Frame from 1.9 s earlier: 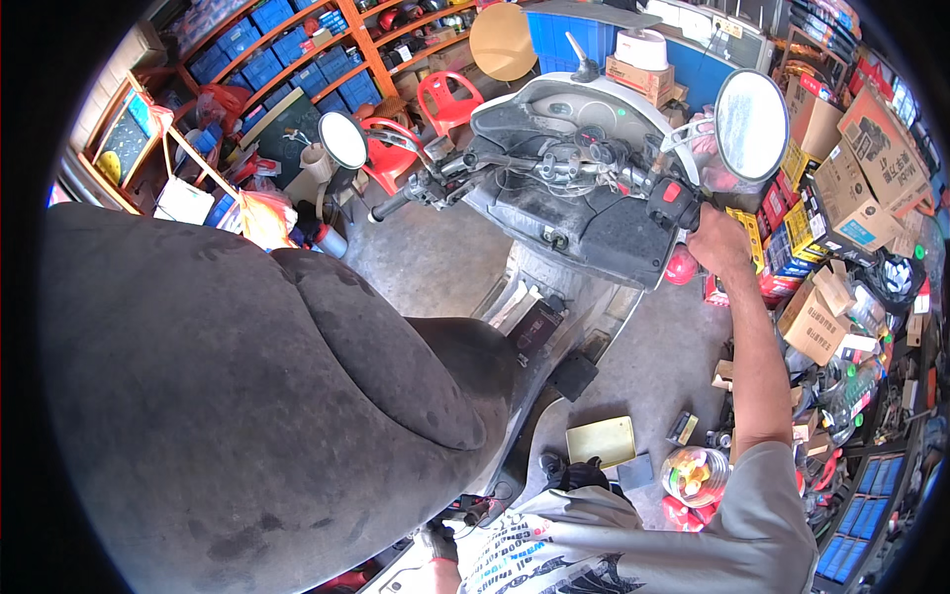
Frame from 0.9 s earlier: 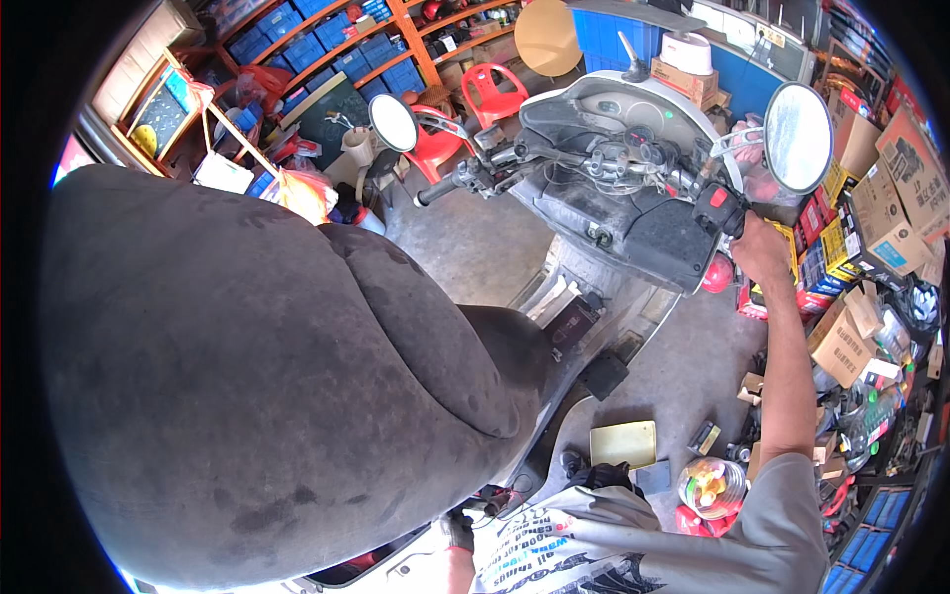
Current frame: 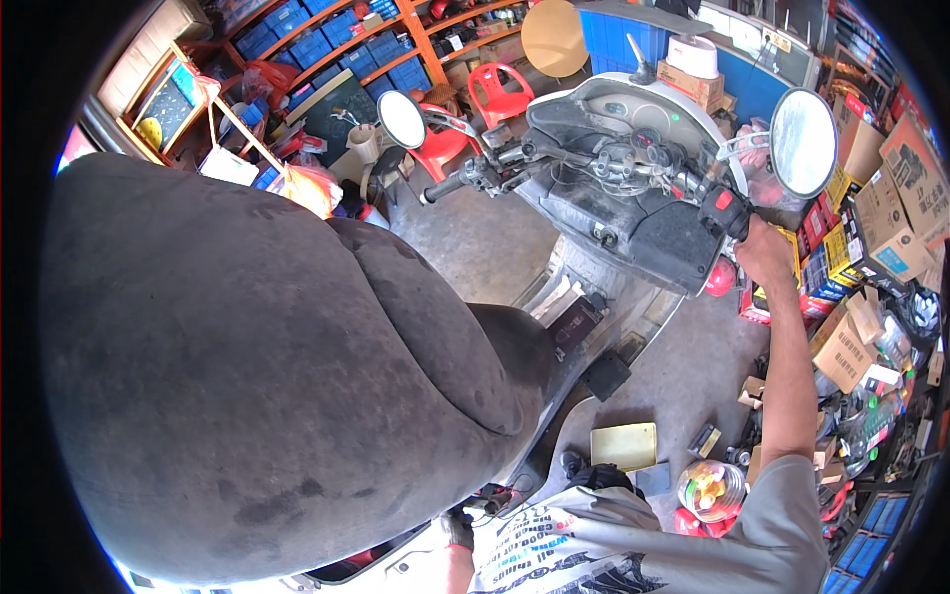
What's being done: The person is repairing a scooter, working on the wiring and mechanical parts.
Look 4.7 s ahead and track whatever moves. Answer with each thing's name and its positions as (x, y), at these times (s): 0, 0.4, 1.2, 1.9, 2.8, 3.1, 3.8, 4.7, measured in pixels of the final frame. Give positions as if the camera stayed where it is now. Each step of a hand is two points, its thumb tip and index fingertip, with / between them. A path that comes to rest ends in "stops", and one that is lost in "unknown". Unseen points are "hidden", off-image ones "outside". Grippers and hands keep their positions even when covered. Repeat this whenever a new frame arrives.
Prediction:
dirty grey work glove: hidden hidden hidden (503, 493) (570, 500) (569, 499) (544, 499) (512, 544)
left hand: (440, 498)/(451, 501) (440, 498)/(451, 499) (433, 489)/(442, 491) (462, 500)/(464, 496) (448, 485)/(437, 481) (445, 487)/(430, 478) (451, 510)/(459, 506) (484, 562)/(495, 547)
right hand: (747, 242)/(754, 233) (747, 243)/(754, 232) (628, 387)/(624, 382) (511, 497)/(495, 484) (578, 485)/(576, 484) (573, 483)/(573, 483) (536, 480)/(536, 482) (522, 520)/(517, 517)

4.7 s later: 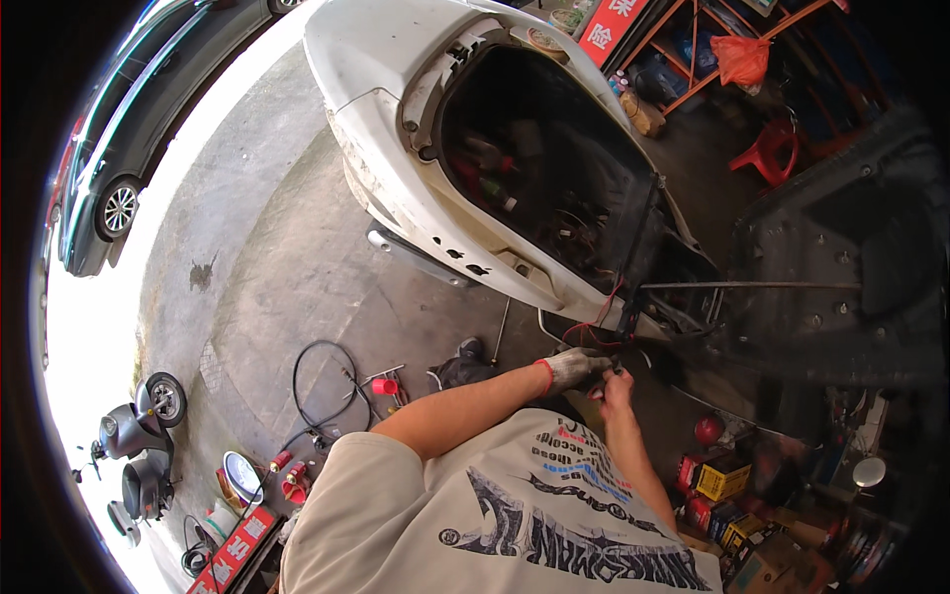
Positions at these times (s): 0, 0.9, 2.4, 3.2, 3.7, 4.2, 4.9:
dirty grey work glove: (597, 377) (613, 359) (612, 375) (618, 386) (626, 371) (643, 395) (635, 384)
left hand: (609, 373)/(614, 371) (602, 373)/(616, 357) (623, 321)/(610, 327) (621, 371)/(618, 370) (631, 388)/(623, 380) (643, 427)/(644, 417) (647, 438)/(647, 432)
right hand: (601, 369)/(600, 361) (618, 360)/(619, 349) (630, 371)/(624, 371) (639, 383)/(644, 375) (630, 399)/(630, 370) (617, 374)/(600, 367) (640, 363)/(631, 355)

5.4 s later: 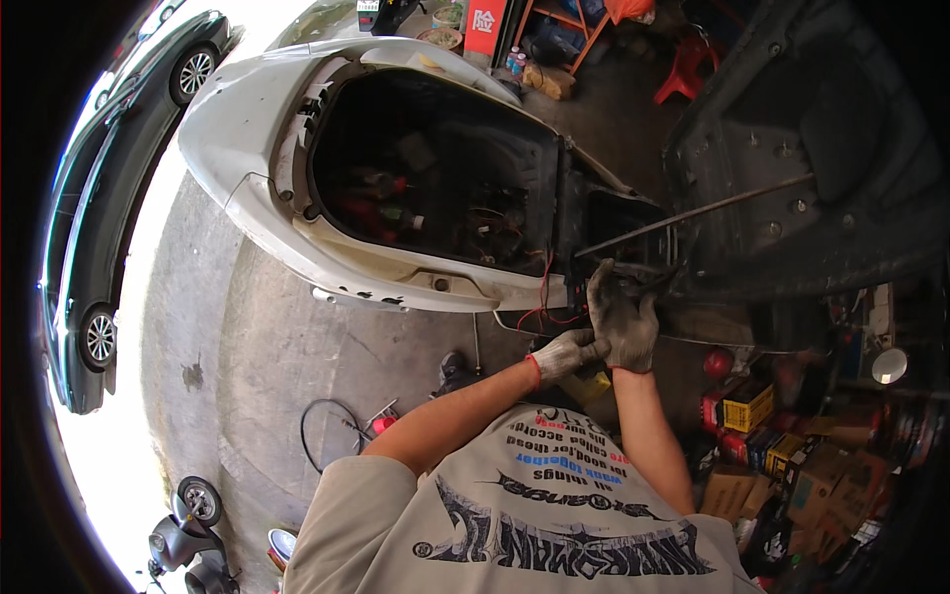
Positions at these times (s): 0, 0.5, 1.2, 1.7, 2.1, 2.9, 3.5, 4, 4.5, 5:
red-tipped test probe with lead: (549, 261) (549, 261) (545, 266) (555, 255) (545, 230) (567, 197) (576, 200) (575, 207) (553, 210) (547, 217)
black test probe with lead: hidden hidden hidden hidden hidden (568, 228) (576, 236) (574, 237) (552, 239) (544, 245)
left hand: (610, 342)/(608, 353) (586, 385)/(586, 381) (526, 320)/(524, 324) (535, 263)/(532, 265) (551, 252)/(553, 256) (525, 245)/(519, 245) (522, 247)/(516, 250) (534, 241)/(525, 241) (529, 239)/(542, 245) (536, 244)/(542, 244)
right hand: (652, 286)/(619, 267) (616, 288)/(606, 286) (536, 279)/(546, 291) (544, 269)/(543, 276) (537, 293)/(540, 292) (574, 237)/(571, 237) (580, 241)/(576, 240) (581, 246)/(577, 245) (560, 244)/(558, 248) (556, 246)/(563, 253)

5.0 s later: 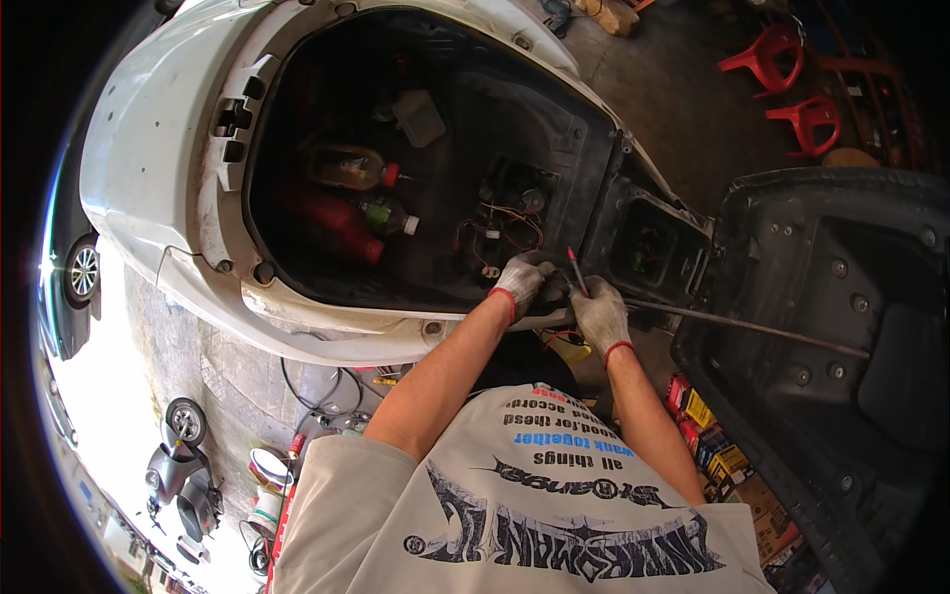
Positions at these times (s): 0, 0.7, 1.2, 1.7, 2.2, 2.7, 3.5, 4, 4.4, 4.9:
red-tipped test probe with lead: (576, 269) (564, 267) (558, 265) (551, 264) (613, 239) (640, 240) (508, 240) stops
black test probe with lead: (563, 278) (552, 275) (546, 275) (541, 274) (541, 295) (541, 311) (528, 317) stops
left hand: (552, 265)/(559, 262) (546, 260)/(546, 258) (545, 260)/(550, 263) (535, 256)/(546, 263) (524, 259)/(536, 264) (528, 262)/(535, 268) (510, 266)/(518, 273) stops
right hand: (576, 287)/(581, 291) (567, 287)/(573, 286) (559, 283)/(565, 282) (553, 283)/(560, 281) (610, 255)/(598, 254) (642, 253)/(638, 242) (519, 240)/(503, 229) (519, 244)/(498, 230) (523, 247)/(501, 229) (515, 239)/(501, 228)

